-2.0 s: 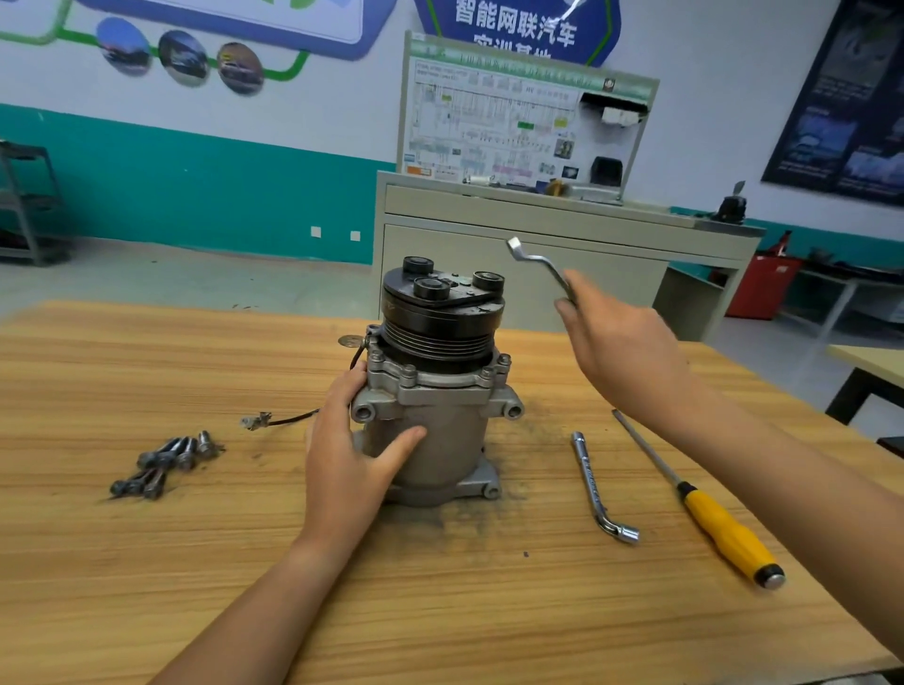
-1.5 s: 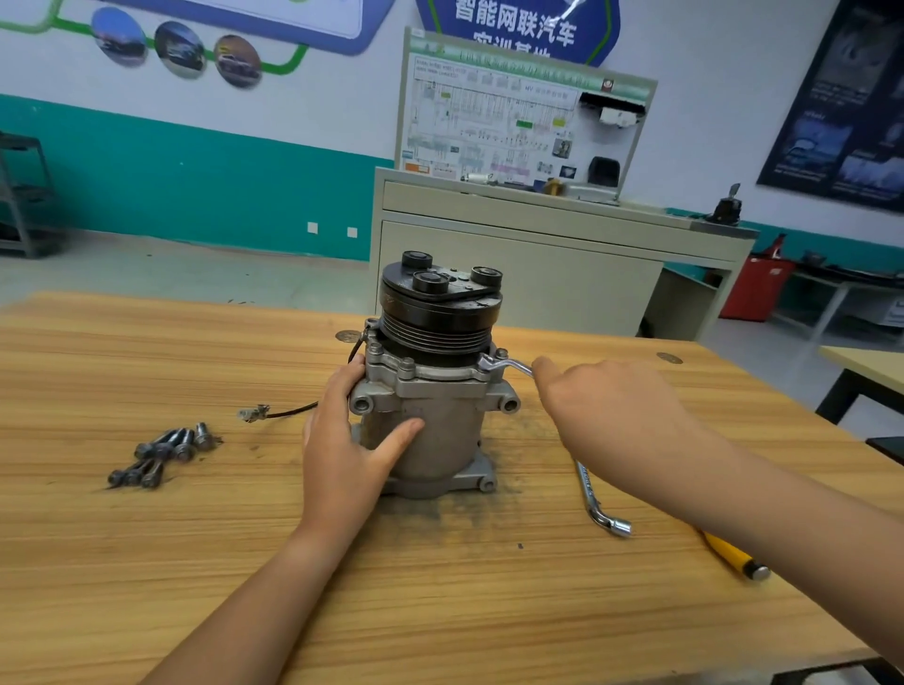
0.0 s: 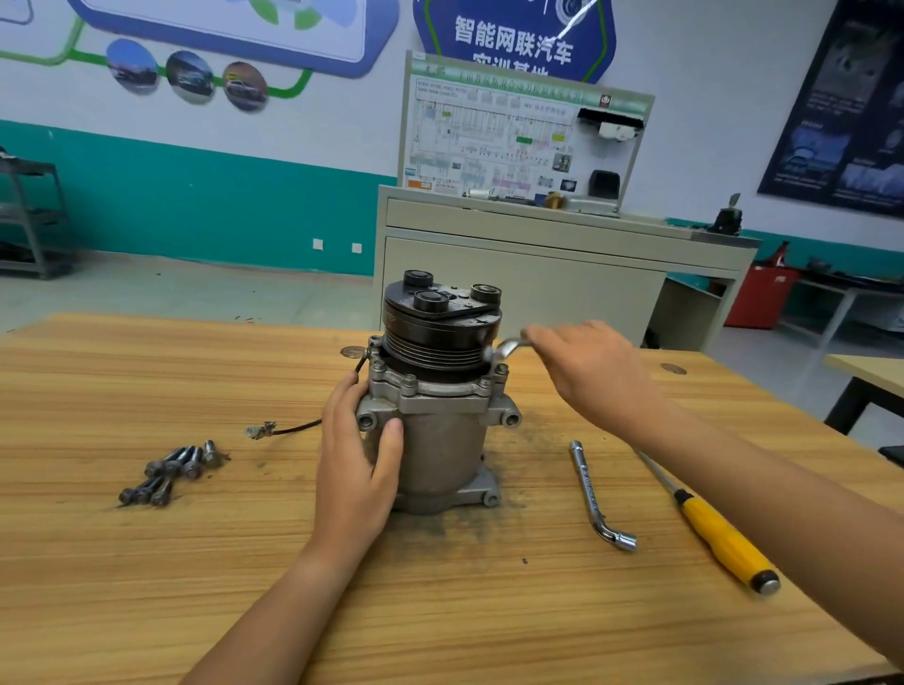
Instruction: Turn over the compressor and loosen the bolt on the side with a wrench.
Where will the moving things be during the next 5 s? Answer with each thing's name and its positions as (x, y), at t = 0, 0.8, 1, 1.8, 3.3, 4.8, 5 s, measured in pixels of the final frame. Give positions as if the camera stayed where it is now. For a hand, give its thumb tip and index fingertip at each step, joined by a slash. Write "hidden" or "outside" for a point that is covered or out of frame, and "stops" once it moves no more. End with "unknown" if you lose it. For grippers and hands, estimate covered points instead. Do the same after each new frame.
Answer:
silver offset ring wrench: (518, 343) (541, 407) (553, 403) (590, 360) (528, 326) (543, 335) (529, 327)
left hand: (393, 420)/(369, 375) (457, 481)/(383, 403) (457, 479)/(389, 400) (435, 438)/(365, 376) (383, 410)/(369, 358) stops
right hand: (541, 349)/(524, 331) (520, 396)/(472, 344) (514, 395)/(464, 339) (588, 363)/(574, 343) (545, 335)/(537, 326) (564, 345)/(536, 326) (542, 338)/(523, 320)

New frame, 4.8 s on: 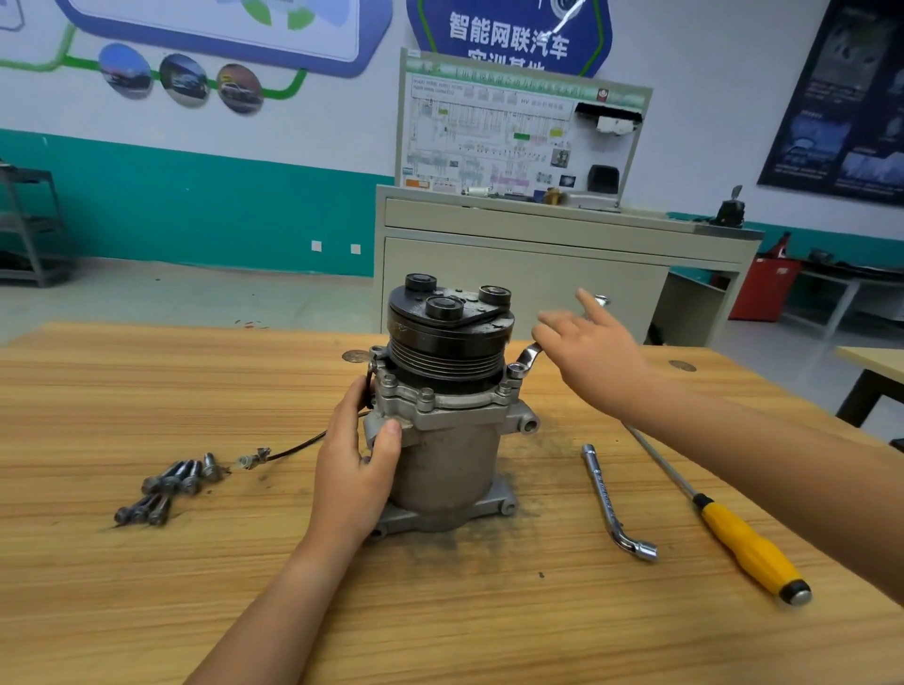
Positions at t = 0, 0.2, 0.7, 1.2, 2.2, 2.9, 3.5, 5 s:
silver offset ring wrench: (554, 336) (539, 329) (571, 377) (552, 368) (577, 340) (595, 370) (562, 370) (606, 364)
left hand: (392, 418)/(369, 364) (391, 420)/(369, 365) (390, 420)/(371, 364) (389, 420)/(366, 369) (401, 430)/(379, 367) (405, 438)/(378, 379) (384, 431)/(380, 384) (386, 434)/(380, 388)
right hand: (576, 346)/(545, 327) (553, 340)/(532, 321) (576, 386)/(560, 374) (575, 383)/(566, 374) (578, 350)/(545, 321) (607, 376)/(588, 363) (581, 376)/(551, 361) (590, 355)/(565, 345)

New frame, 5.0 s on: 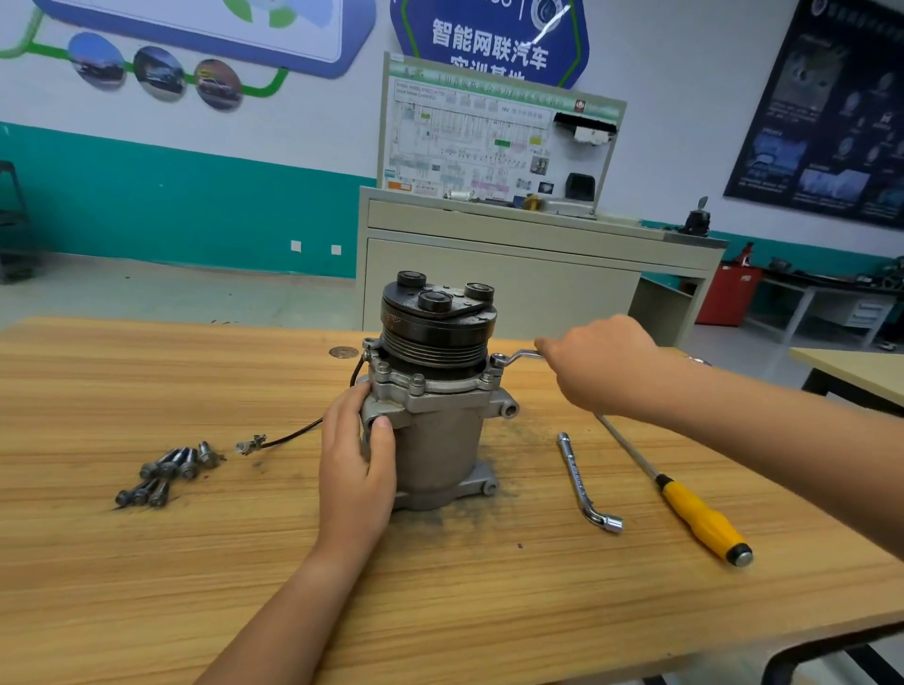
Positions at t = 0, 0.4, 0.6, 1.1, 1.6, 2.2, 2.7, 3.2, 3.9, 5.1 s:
silver offset ring wrench: (576, 356) (517, 323) (516, 316) (550, 430) (551, 388) (571, 386) (571, 378) (541, 360) (521, 341) (544, 367)
left hand: (379, 418)/(372, 377) (380, 417)/(374, 377) (379, 415)/(366, 373) (379, 419)/(356, 377) (382, 416)/(360, 376) (378, 419)/(352, 377) (379, 418)/(343, 375) (371, 418)/(337, 375) (375, 419)/(346, 371) (371, 422)/(364, 402)
right hand: (563, 348)/(541, 339) (521, 332)/(502, 310) (526, 310)/(515, 285) (533, 426)/(526, 432) (543, 391)/(522, 401) (536, 366)/(541, 395) (546, 372)/(545, 381) (573, 366)/(551, 356) (550, 336)/(530, 335) (555, 367)/(547, 374)

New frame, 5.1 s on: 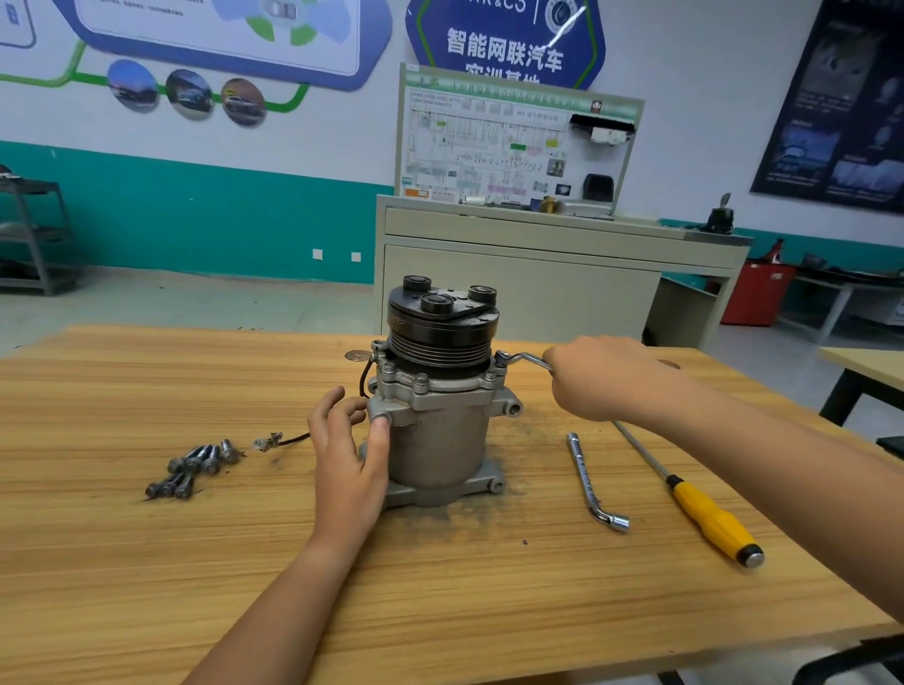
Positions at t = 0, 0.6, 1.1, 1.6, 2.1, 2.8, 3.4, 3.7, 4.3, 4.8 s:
silver offset ring wrench: (548, 366) (533, 358) (560, 345) (528, 311) (577, 372) (542, 362) (577, 349) (540, 330) (577, 352) (545, 361)
left hand: (379, 419)/(373, 400) (376, 415)/(368, 387) (379, 417)/(368, 386) (381, 418)/(368, 385) (381, 417)/(367, 388) (379, 417)/(365, 388) (381, 417)/(366, 386) (382, 415)/(370, 384) (377, 419)/(362, 386) (377, 414)/(358, 389)
right hand: (559, 365)/(551, 373) (566, 364)/(557, 366) (570, 345)/(550, 340) (533, 307)/(519, 297) (575, 373)/(565, 376) (559, 369)/(541, 368) (573, 346)/(551, 339) (550, 330)/(531, 325) (572, 354)/(568, 356) (570, 366)/(550, 366)

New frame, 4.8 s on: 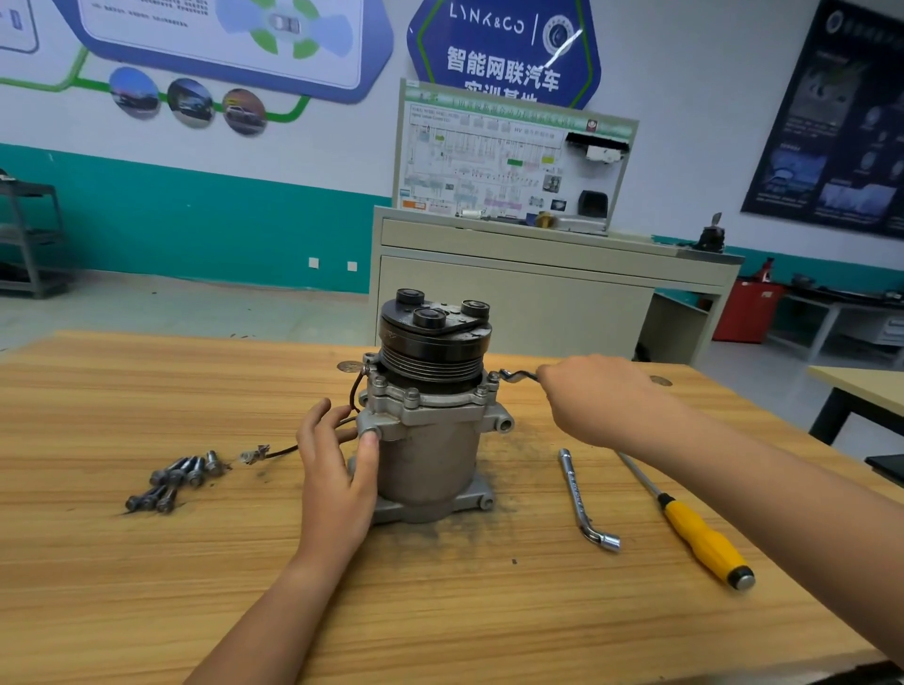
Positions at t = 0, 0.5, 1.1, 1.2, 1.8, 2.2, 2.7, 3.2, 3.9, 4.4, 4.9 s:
silver offset ring wrench: (537, 377) (527, 373) (514, 369) (513, 369) (567, 374) (516, 359) (549, 346) (555, 390) (527, 372) (517, 372) (514, 342)
left hand: (366, 428)/(348, 401) (370, 432)/(352, 399) (370, 430)/(355, 399) (369, 432)/(353, 400) (365, 429)/(361, 406) (367, 430)/(365, 405) (368, 432)/(366, 405) (367, 430)/(363, 408) (367, 430)/(372, 405) stops
right hand: (561, 383)/(542, 382) (552, 380)/(535, 380) (550, 375)/(531, 375) (549, 379)/(531, 378) (550, 371)/(550, 374) (544, 352)/(531, 349) (532, 350)/(533, 354) (559, 390)/(557, 403) (554, 383)/(545, 381) (551, 380)/(547, 388) (520, 343)/(503, 332)

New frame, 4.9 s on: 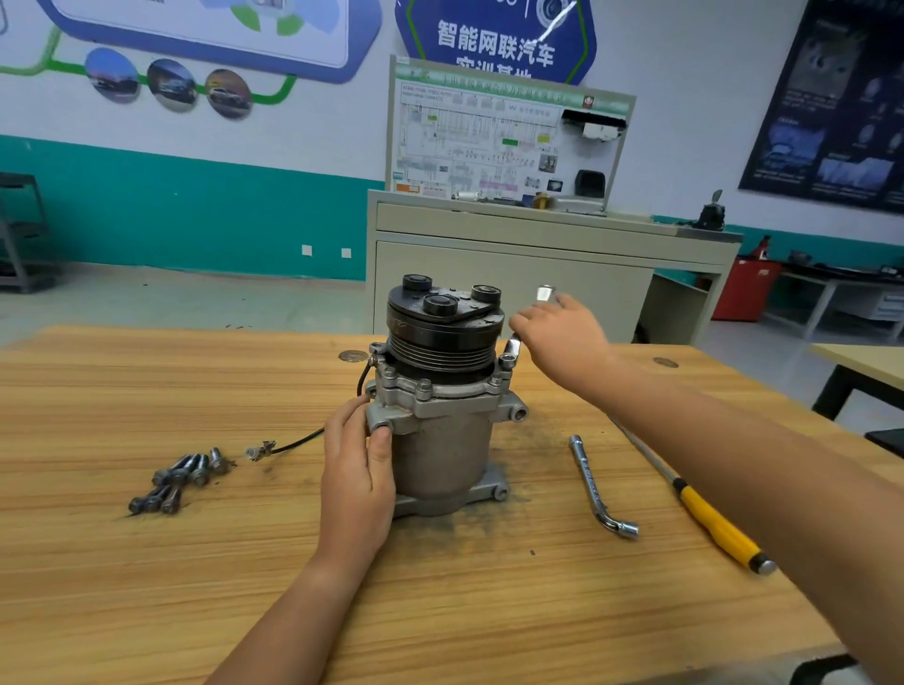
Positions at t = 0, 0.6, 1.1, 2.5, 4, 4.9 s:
silver offset ring wrench: (524, 328) (580, 352) (538, 360) (587, 338) (516, 321) (543, 366)
left hand: (378, 423)/(379, 397) (378, 424)/(383, 400) (378, 422)/(383, 398) (381, 422)/(356, 384) (380, 424)/(360, 382) (384, 422)/(366, 397)
right hand: (530, 329)/(513, 318) (576, 355)/(570, 358) (575, 368)/(549, 365) (570, 334)/(556, 329) (537, 327)/(514, 318) (588, 381)/(561, 356)

